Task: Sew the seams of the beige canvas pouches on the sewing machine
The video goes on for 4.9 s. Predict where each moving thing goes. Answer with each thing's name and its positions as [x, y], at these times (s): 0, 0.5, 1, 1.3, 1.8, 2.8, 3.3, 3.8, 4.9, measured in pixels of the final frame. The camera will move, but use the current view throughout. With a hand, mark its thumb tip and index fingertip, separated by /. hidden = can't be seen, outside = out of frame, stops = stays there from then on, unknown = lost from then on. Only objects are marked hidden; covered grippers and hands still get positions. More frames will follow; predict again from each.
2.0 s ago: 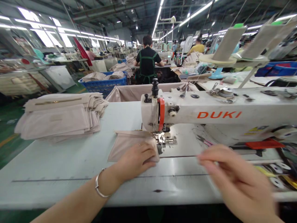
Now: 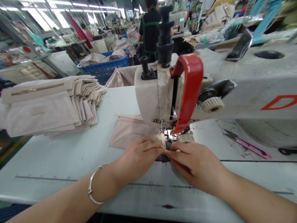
beige canvas zipper pouch: [137, 134] [137, 126] [136, 121] [135, 121] [132, 166] [152, 168] [148, 168] [148, 166] [149, 165]
left hand: [161, 155]/[167, 152] [160, 141]/[164, 142] [158, 133]/[162, 133] [152, 132]/[158, 131] [151, 140]/[163, 140] [132, 146]/[132, 135] [115, 174]/[114, 157] [159, 208]/[171, 201] [163, 214]/[173, 213]
right hand: [175, 159]/[164, 155] [172, 154]/[164, 144] [171, 151]/[163, 144] [171, 153]/[163, 146] [169, 157]/[158, 145] [173, 157]/[161, 148] [170, 180]/[170, 182] [186, 221]/[176, 217] outside

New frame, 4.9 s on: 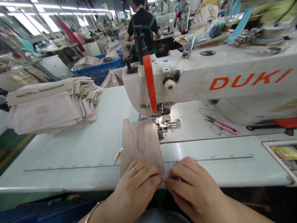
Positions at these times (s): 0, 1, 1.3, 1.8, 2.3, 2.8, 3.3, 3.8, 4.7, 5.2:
beige canvas zipper pouch: [142, 149] [140, 136] [138, 128] [137, 118] [136, 111] [125, 126] [133, 146] [132, 137] [133, 119] [134, 123]
left hand: [155, 183]/[163, 182] [153, 163]/[158, 161] [153, 149]/[157, 148] [153, 133]/[157, 133] [151, 124]/[154, 124] [149, 128]/[153, 129] [158, 164]/[159, 147] [154, 149]/[158, 141] [149, 134]/[151, 127] [150, 135]/[153, 128]
right hand: [173, 187]/[166, 187] [165, 166]/[158, 163] [163, 156]/[159, 154] [163, 141]/[156, 135] [163, 136]/[158, 130] [163, 136]/[157, 133] [166, 142]/[155, 140] [166, 141]/[155, 136] [169, 126]/[175, 129] [165, 134]/[163, 134]

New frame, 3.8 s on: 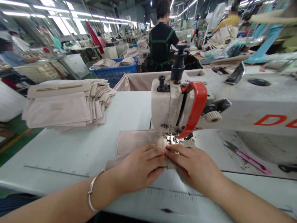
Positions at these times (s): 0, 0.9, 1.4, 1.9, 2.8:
beige canvas zipper pouch: [140, 150] [143, 130] [144, 134] [141, 135] [143, 129]
left hand: [163, 170]/[168, 161] [158, 149]/[162, 142] [160, 150]/[164, 144] [164, 152]/[168, 149] [163, 142]/[167, 143]
right hand: [177, 161]/[165, 152] [182, 144]/[188, 149] [177, 153]/[174, 152] [173, 154]/[168, 153] [174, 148]/[170, 147]

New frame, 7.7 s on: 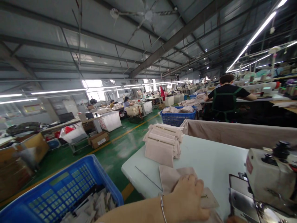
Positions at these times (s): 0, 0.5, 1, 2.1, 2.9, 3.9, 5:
beige canvas zipper pouch: [186, 189] outside outside [211, 189] [224, 202] [226, 200] [226, 189]
left hand: [212, 215]/[203, 193] outside/[231, 214] outside [241, 190]/[243, 189] [253, 220]/outside outside outside

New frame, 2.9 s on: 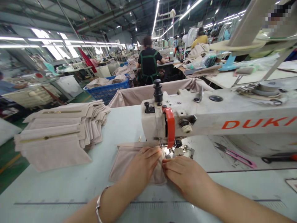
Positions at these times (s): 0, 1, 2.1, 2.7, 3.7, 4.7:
beige canvas zipper pouch: [138, 163] [139, 161] [139, 151] [139, 150] [138, 144] [135, 178]
left hand: [157, 161]/[165, 154] [155, 178]/[168, 167] [161, 173]/[167, 167] [161, 170]/[166, 168] [161, 159]/[165, 159] [153, 156]/[158, 158]
right hand: [170, 174]/[164, 178] [189, 159]/[182, 155] [172, 182]/[163, 180] [176, 177]/[165, 172] [174, 173]/[164, 161] [173, 170]/[164, 161]

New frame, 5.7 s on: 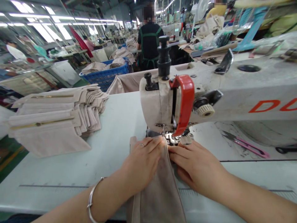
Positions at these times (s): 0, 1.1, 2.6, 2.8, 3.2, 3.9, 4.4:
beige canvas zipper pouch: [155, 183] [146, 168] [149, 166] [149, 163] [150, 163] [148, 160] [148, 141]
left hand: [160, 156]/[168, 145] [129, 155]/[136, 157] [165, 197]/[173, 195] [167, 199]/[174, 198] [166, 201]/[177, 199] [161, 202]/[172, 196] [162, 170]/[166, 168]
right hand: [179, 165]/[170, 162] [169, 165]/[167, 164] [183, 214]/[173, 207] [186, 219]/[177, 216] [189, 216]/[180, 217] [184, 208]/[171, 198] [177, 181]/[167, 174]

